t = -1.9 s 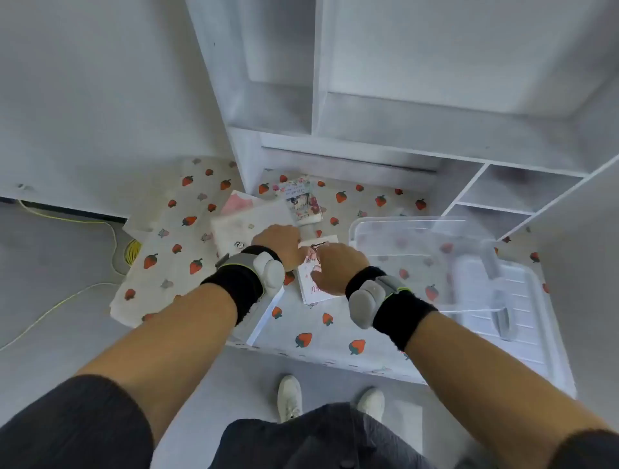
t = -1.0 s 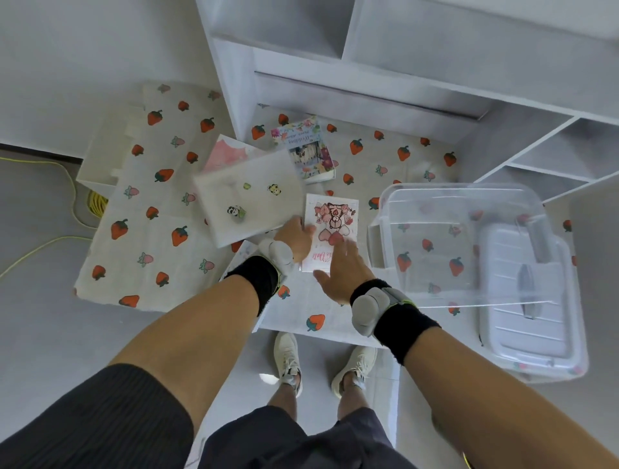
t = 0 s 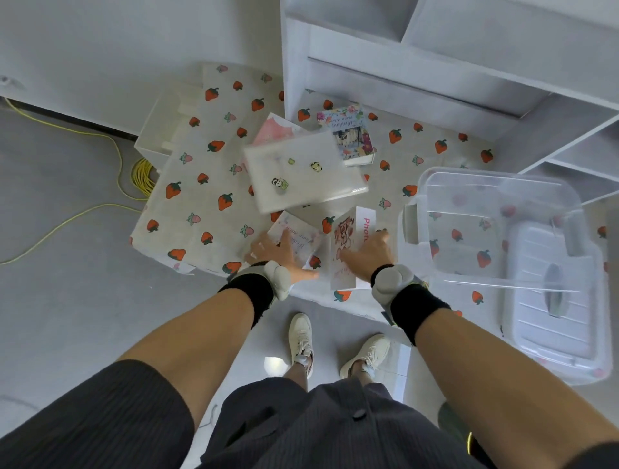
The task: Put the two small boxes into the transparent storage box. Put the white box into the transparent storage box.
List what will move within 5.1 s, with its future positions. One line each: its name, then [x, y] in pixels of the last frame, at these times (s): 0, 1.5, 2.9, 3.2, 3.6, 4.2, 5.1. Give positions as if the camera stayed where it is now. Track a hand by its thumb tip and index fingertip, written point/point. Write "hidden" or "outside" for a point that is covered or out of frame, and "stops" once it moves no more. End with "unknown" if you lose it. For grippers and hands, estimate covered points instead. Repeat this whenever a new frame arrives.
small white box with red bear print: [352, 247] [530, 186] [497, 272] [495, 268] [495, 268] [495, 268] hidden
small pale blue box: [293, 240] [447, 148] [450, 260] [448, 253] stops
large white box with panda stickers: [298, 171] [298, 171] [298, 171] [298, 171] [298, 171] [298, 169] [344, 148]
left hand: [320, 274]/[285, 231] [484, 132]/[447, 127] [449, 254]/[430, 236] [462, 238]/[450, 232] [437, 177]/[435, 189] [275, 197]/[254, 185] [308, 125]/[277, 118]
right hand: [340, 250]/[372, 240] [528, 191]/[561, 188] [537, 278]/[525, 270] [527, 258]/[542, 262] [472, 174]/[483, 184] [339, 195]/[354, 177] [382, 104]/[387, 105]

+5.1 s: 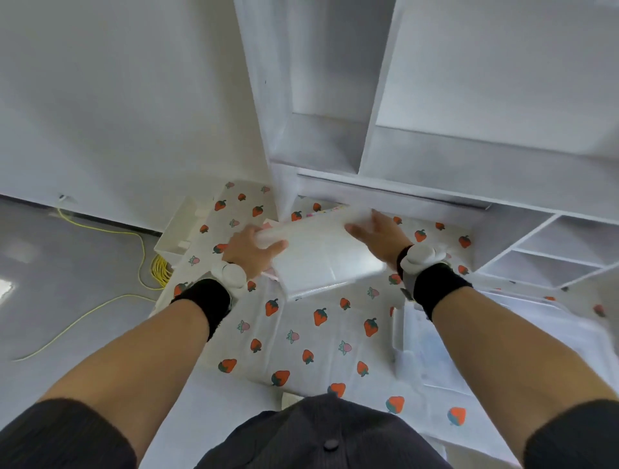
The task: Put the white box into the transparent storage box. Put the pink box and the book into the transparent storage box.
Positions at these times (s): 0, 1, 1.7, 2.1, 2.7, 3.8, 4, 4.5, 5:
large white box with panda stickers: [324, 251] [499, 352] [466, 342] stops
pink box: [270, 228] [270, 228] [270, 228] [270, 228] [270, 228] [270, 228] [271, 240] [271, 246] [291, 238]
floral cover book: [332, 231] [332, 231] [332, 231] [332, 231] [332, 231] [325, 254] [319, 250] [306, 244] [334, 239]
left hand: [286, 241]/[263, 235] [520, 314]/[494, 284] [439, 297]/[424, 275] [349, 272]/[346, 257] [323, 259]/[322, 241] [308, 262]/[308, 259] [277, 245]/[271, 236] [272, 254]/[249, 246] [286, 239]/[271, 228]
right hand: [344, 223]/[353, 219] [560, 336]/[560, 341] [531, 326]/[532, 332] [431, 266]/[434, 266] [344, 263]/[350, 240] [324, 260]/[350, 259] [311, 252]/[331, 255] [287, 250]/[313, 245] [327, 247]/[353, 237]

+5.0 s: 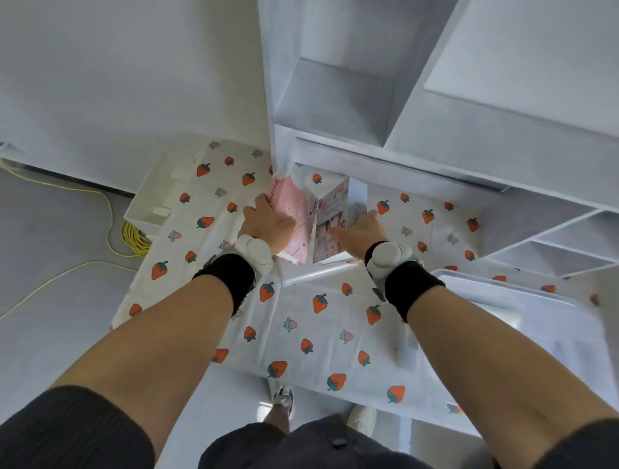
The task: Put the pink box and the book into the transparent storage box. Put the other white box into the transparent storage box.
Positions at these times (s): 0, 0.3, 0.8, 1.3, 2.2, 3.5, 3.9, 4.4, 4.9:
smaller white box with stickers: [309, 271] [309, 271] [309, 271] [309, 271] [309, 271] [311, 247] [320, 245] [465, 262] [585, 370]
pink box: [291, 219] [352, 227] [484, 310] [465, 338] [450, 344] stops
floral cover book: [339, 219] [412, 233] [547, 318] [531, 353] [511, 357] stops
left hand: [287, 221]/[268, 205] [359, 235]/[326, 213] [501, 324]/[460, 287] [472, 349]/[446, 317] [480, 316]/[467, 292] [294, 281]/[281, 261] [286, 263]/[275, 239] [429, 246]/[410, 216] [543, 318]/[533, 285]
right hand: [334, 232]/[362, 220] [414, 252]/[434, 244] [567, 351]/[594, 340] [553, 378]/[570, 371] [544, 339]/[550, 340] [336, 281]/[348, 248] [341, 246]/[347, 240] [481, 237]/[477, 232] [583, 326]/[573, 325]

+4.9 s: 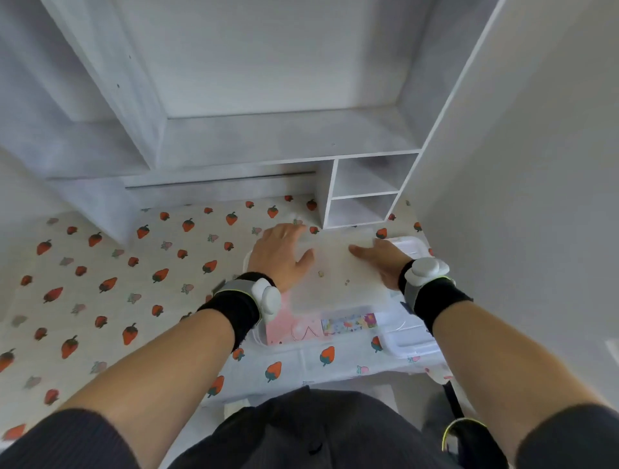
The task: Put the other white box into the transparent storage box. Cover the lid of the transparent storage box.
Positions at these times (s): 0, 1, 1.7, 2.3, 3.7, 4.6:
white lid with handle: [411, 305] [410, 293] [428, 297] [414, 254] [319, 287] [318, 284]
left hand: [310, 251]/[304, 230] [412, 258]/[407, 247] [413, 257]/[407, 245] [369, 232]/[359, 213] [259, 303]/[252, 285] [263, 293]/[255, 274]
right hand: [345, 245]/[352, 248] [415, 274]/[425, 286] [434, 296]/[438, 290] [428, 256]/[437, 255] [371, 269]/[398, 262] [350, 290]/[370, 258]

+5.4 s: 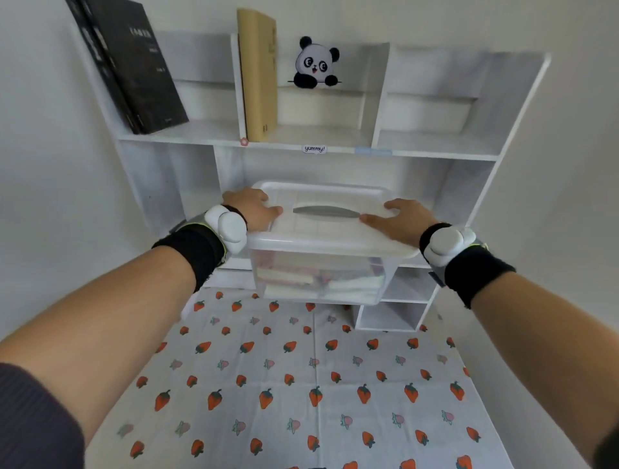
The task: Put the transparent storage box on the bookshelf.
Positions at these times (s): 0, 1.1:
white lid with handle: [327, 215] [308, 194]
transparent storage box: [322, 266] [304, 233]
left hand: [282, 207]/[265, 198] [265, 192]/[262, 192]
right hand: [360, 213]/[383, 207] [336, 190]/[356, 188]

